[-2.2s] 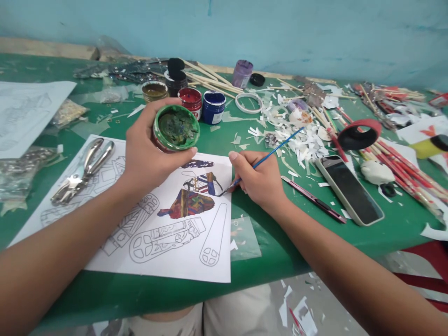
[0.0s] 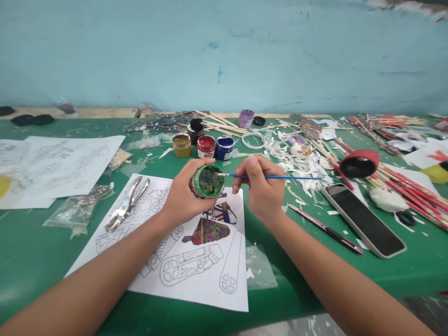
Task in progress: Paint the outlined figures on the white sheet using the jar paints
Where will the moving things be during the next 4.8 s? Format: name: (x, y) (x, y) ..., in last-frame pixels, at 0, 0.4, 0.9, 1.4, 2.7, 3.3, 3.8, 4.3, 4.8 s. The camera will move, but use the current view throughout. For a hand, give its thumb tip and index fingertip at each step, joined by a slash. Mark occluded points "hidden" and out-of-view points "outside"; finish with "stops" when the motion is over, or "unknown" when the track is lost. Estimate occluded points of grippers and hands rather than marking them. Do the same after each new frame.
green paint jar: (208, 182) (209, 183) (208, 182) (208, 181) (207, 179) (207, 174) stops
blue-handled paintbrush: (270, 177) (265, 184) (263, 181) (261, 189) (277, 173) (277, 195) stops
right hand: (247, 158)/(238, 179) (232, 166)/(229, 188) (229, 167)/(230, 183) (221, 183)/(229, 182) (269, 157)/(255, 181) (253, 183)/(257, 208) stops

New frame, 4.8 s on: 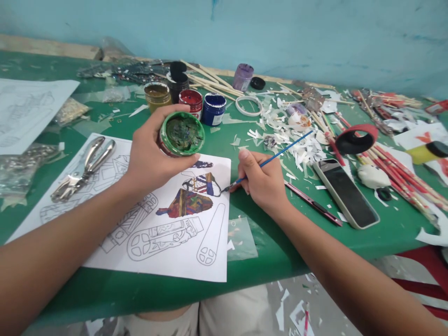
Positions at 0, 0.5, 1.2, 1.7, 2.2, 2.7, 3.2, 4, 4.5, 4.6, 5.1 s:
right hand: (238, 146)/(241, 178) (239, 145)/(243, 178) (238, 147)/(242, 179) (238, 149)/(241, 178) (237, 149)/(241, 179) (238, 148)/(241, 178) (240, 146)/(242, 178) (228, 154)/(236, 185) (228, 154)/(237, 185) (229, 154)/(237, 185) (233, 153)/(238, 185)

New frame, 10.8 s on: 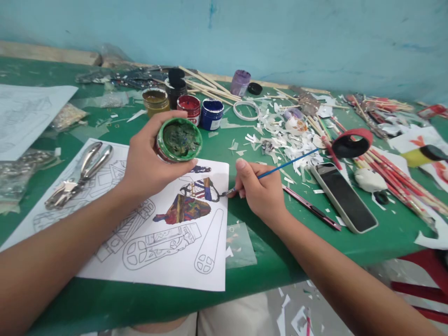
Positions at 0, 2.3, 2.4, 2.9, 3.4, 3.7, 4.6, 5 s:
green paint jar: (179, 141) (111, 94) stops
blue-handled paintbrush: (270, 172) (322, 170) (338, 151) (314, 151) (329, 157) (323, 155) (306, 158) (335, 129)
left hand: (200, 157)/(189, 116) (118, 88)/(40, 20) (108, 84)/outside (143, 119)/(122, 97) (136, 122)/(115, 102) (138, 124)/(120, 104) stops
right hand: (233, 157)/(238, 189) (304, 133)/(284, 159) (330, 120)/(305, 144) (299, 130)/(290, 144) (307, 139)/(306, 139) (304, 143)/(303, 142) (293, 156)/(283, 152) (319, 118)/(312, 130)

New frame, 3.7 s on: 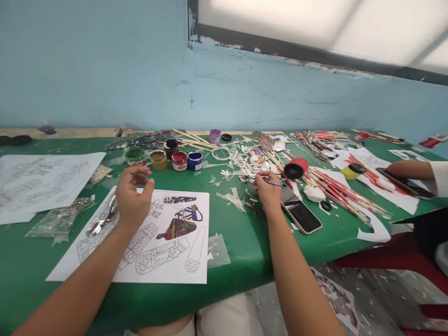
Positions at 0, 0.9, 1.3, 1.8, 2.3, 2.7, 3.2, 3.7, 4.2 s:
blue-handled paintbrush: (270, 183) (261, 186) (269, 167) (242, 150) (215, 149) (214, 153) (210, 155) (200, 148) (207, 149)
left hand: (155, 179)/(147, 172) (153, 180)/(147, 172) (155, 180)/(148, 172) (152, 181)/(149, 175) (154, 177)/(154, 174) stops
right hand: (256, 177)/(258, 175) (252, 185)/(248, 182) (259, 162)/(259, 168) (230, 134)/(225, 150) (207, 142)/(206, 154) (213, 140)/(211, 151) (203, 143)/(204, 155) (189, 139)/(188, 154) (198, 139)/(195, 151)

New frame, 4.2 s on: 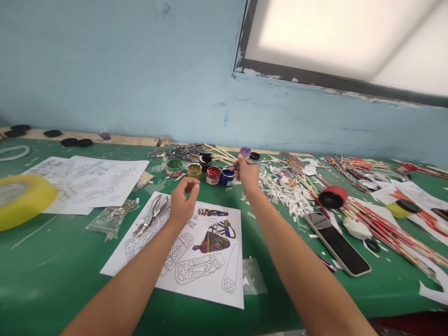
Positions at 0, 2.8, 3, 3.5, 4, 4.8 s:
blue-handled paintbrush: (247, 164) (261, 205) stops
left hand: (198, 185)/(198, 186) outside/(292, 314) outside/(292, 315) outside/(293, 321) outside/(291, 317) outside/(292, 321)
right hand: (239, 154)/(235, 165) (243, 196)/(249, 215) stops

